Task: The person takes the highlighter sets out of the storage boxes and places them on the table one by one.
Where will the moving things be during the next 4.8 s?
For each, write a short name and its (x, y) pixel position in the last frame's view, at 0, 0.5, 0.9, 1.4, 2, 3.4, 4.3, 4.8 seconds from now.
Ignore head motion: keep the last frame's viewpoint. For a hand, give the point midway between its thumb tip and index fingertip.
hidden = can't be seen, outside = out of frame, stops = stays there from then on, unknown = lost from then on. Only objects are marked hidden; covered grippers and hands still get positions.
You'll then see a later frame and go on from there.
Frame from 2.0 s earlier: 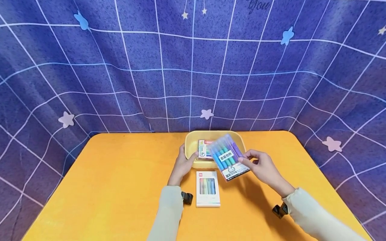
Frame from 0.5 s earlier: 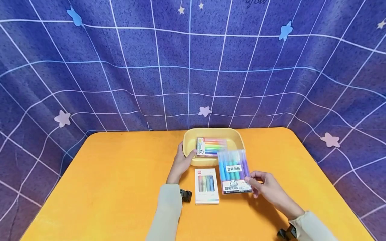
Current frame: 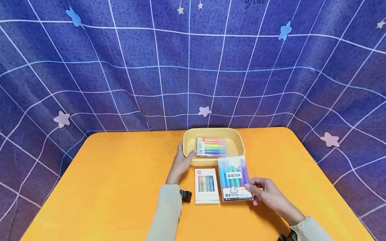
right hand: (241, 188) (240, 192) (240, 191) (240, 191) (243, 188) (245, 181) (241, 163) (233, 155)

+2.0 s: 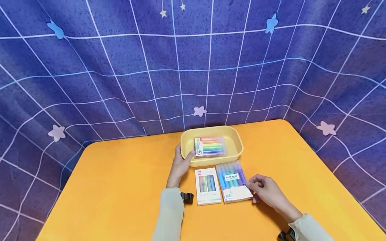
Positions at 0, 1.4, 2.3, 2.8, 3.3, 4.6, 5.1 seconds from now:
right hand: (242, 185) (243, 178) (238, 160) (230, 153) (224, 147) (215, 138) (212, 137)

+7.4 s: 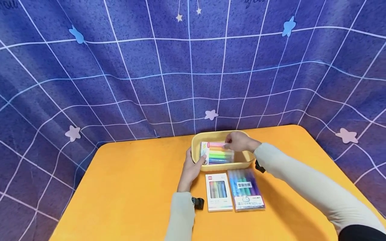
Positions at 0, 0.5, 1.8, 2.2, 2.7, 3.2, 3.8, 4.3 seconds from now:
rainbow highlighter pack: (217, 153) (217, 154) (221, 153) (223, 151) (225, 150) (229, 148) (232, 144) (236, 144)
right hand: (221, 148) (222, 150) (225, 148) (227, 147) (229, 145) (233, 143) (237, 139) (242, 139)

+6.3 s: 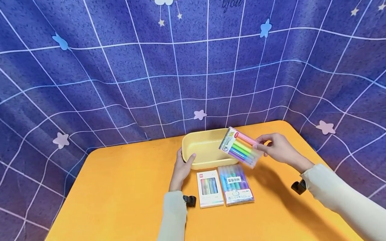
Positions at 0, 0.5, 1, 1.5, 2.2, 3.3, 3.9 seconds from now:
rainbow highlighter pack: (241, 147) (247, 150) (253, 155) (260, 162) (266, 168) (261, 173) (261, 175)
right hand: (250, 146) (255, 151) (262, 155) (268, 164) (273, 174) (268, 177) (270, 178)

